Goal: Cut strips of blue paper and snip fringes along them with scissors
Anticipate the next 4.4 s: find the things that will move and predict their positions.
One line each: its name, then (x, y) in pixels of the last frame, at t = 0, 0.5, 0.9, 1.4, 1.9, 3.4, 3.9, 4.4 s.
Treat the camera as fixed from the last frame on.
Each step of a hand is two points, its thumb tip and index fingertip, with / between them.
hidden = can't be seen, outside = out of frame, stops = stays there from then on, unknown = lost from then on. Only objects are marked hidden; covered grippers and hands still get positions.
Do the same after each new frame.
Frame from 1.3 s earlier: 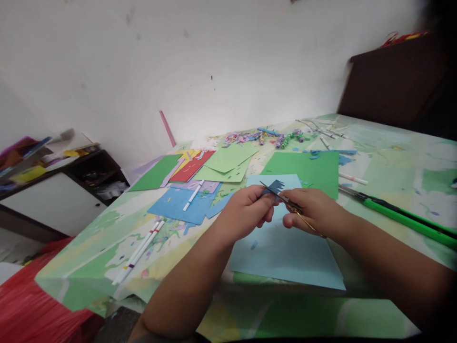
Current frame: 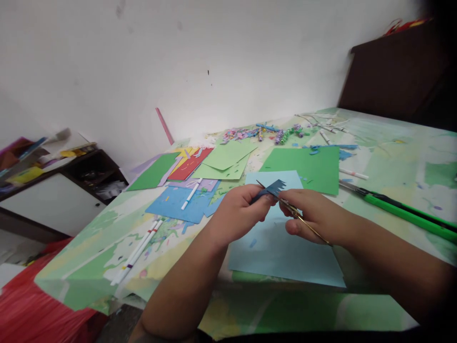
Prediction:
right hand: (280, 227)/(285, 217) (276, 222)/(281, 212) (274, 219)/(282, 210) (282, 227)/(280, 212) (282, 227)/(287, 213) (280, 227)/(276, 202) (282, 232)/(292, 211) (277, 221)/(274, 195)

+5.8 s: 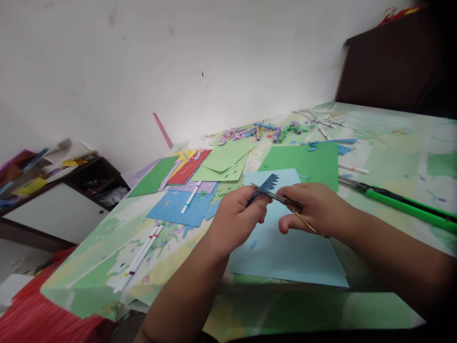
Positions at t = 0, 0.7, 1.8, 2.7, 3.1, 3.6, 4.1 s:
right hand: (276, 229)/(282, 210) (271, 225)/(279, 207) (273, 226)/(285, 214) (273, 217)/(278, 207) (272, 220)/(284, 213) (272, 216)/(286, 209) (272, 220)/(284, 215)

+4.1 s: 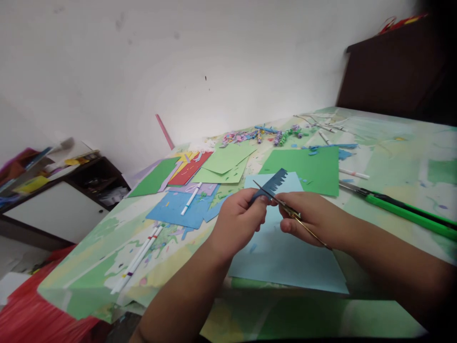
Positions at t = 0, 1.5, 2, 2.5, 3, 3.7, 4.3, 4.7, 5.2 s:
gold-handled metal scissors: (288, 210) (287, 213) (285, 214) (285, 216) (285, 216) (286, 220) (283, 221) (286, 220) (288, 213)
right hand: (271, 223)/(283, 219) (273, 227)/(281, 224) (271, 228)/(279, 224) (271, 231)/(274, 224) (269, 229)/(277, 225) (272, 232)/(277, 229) (271, 237)/(276, 232) (269, 237)/(270, 216) (268, 235)/(286, 224)

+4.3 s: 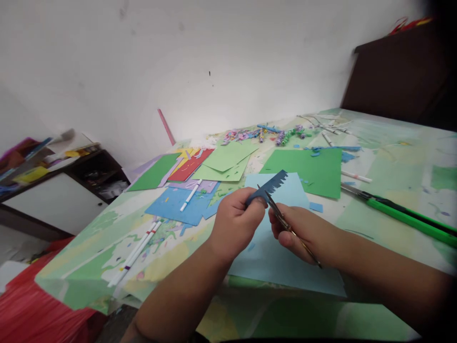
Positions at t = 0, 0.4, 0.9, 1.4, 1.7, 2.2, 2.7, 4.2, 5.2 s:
dark blue fringed paper strip: (268, 187) (264, 182) (273, 187) (273, 187) (274, 189) (277, 191) (278, 189) (279, 186) (277, 184)
gold-handled metal scissors: (284, 221) (287, 220) (289, 214) (290, 215) (291, 215) (293, 213) stops
left hand: (259, 200)/(262, 212) (257, 195)/(263, 205) (265, 201)/(273, 208) (266, 202)/(273, 206) (267, 203)/(273, 208) (270, 203)/(274, 212) (273, 201)/(272, 222) (269, 199)/(272, 211) (267, 199)/(266, 216)
right hand: (271, 237)/(276, 232) (269, 237)/(270, 216) (268, 235)/(287, 225) (269, 237)/(281, 218) (271, 240)/(284, 224) (275, 241)/(286, 222) (272, 236)/(280, 216) (270, 232)/(289, 220) (270, 226)/(289, 221)

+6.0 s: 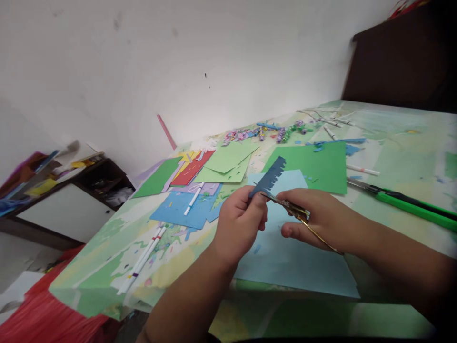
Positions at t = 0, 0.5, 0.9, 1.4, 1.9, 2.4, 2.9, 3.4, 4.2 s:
dark blue fringed paper strip: (269, 178) (277, 183) (277, 183) (273, 176) (280, 180) (287, 187) (288, 188) (289, 187) (285, 187)
gold-handled metal scissors: (296, 210) (296, 213) (294, 214) (294, 208) (293, 213) (296, 219) (294, 217) (294, 214) (292, 219)
left hand: (265, 192)/(265, 213) (269, 198)/(271, 215) (269, 197)/(273, 210) (267, 193)/(271, 207) (268, 196)/(269, 212) (274, 201)/(279, 216) (276, 201)/(277, 221) (277, 203)/(282, 214) (274, 204)/(272, 223)
right hand: (274, 230)/(279, 214) (274, 229)/(293, 225) (274, 229)/(292, 224) (275, 222)/(294, 220) (273, 230)/(284, 220) (280, 237)/(285, 226) (279, 235)/(283, 218) (278, 234)/(287, 218) (273, 242)/(280, 220)

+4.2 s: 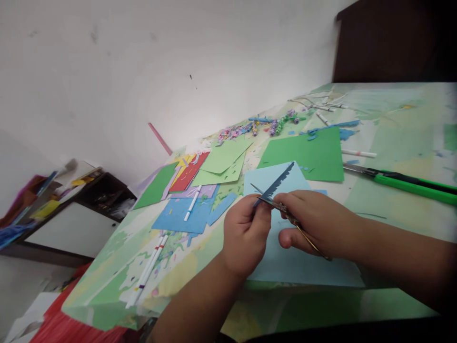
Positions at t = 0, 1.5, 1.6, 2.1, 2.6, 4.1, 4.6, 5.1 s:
dark blue fringed paper strip: (276, 183) (277, 182) (278, 182) (277, 183) (273, 180) (265, 177) (276, 184) (276, 179)
left hand: (266, 202)/(266, 222) (267, 199)/(270, 214) (268, 200)/(270, 214) (266, 199)/(274, 207) (264, 197)/(269, 209) (259, 195)/(264, 205) (266, 200)/(272, 208) (266, 197)/(270, 208)
right hand: (269, 241)/(277, 216) (268, 228)/(280, 214) (268, 228)/(280, 216) (269, 223)/(279, 214) (268, 223)/(276, 214) (267, 228)/(279, 220) (269, 227)/(275, 216) (267, 224)/(276, 216)

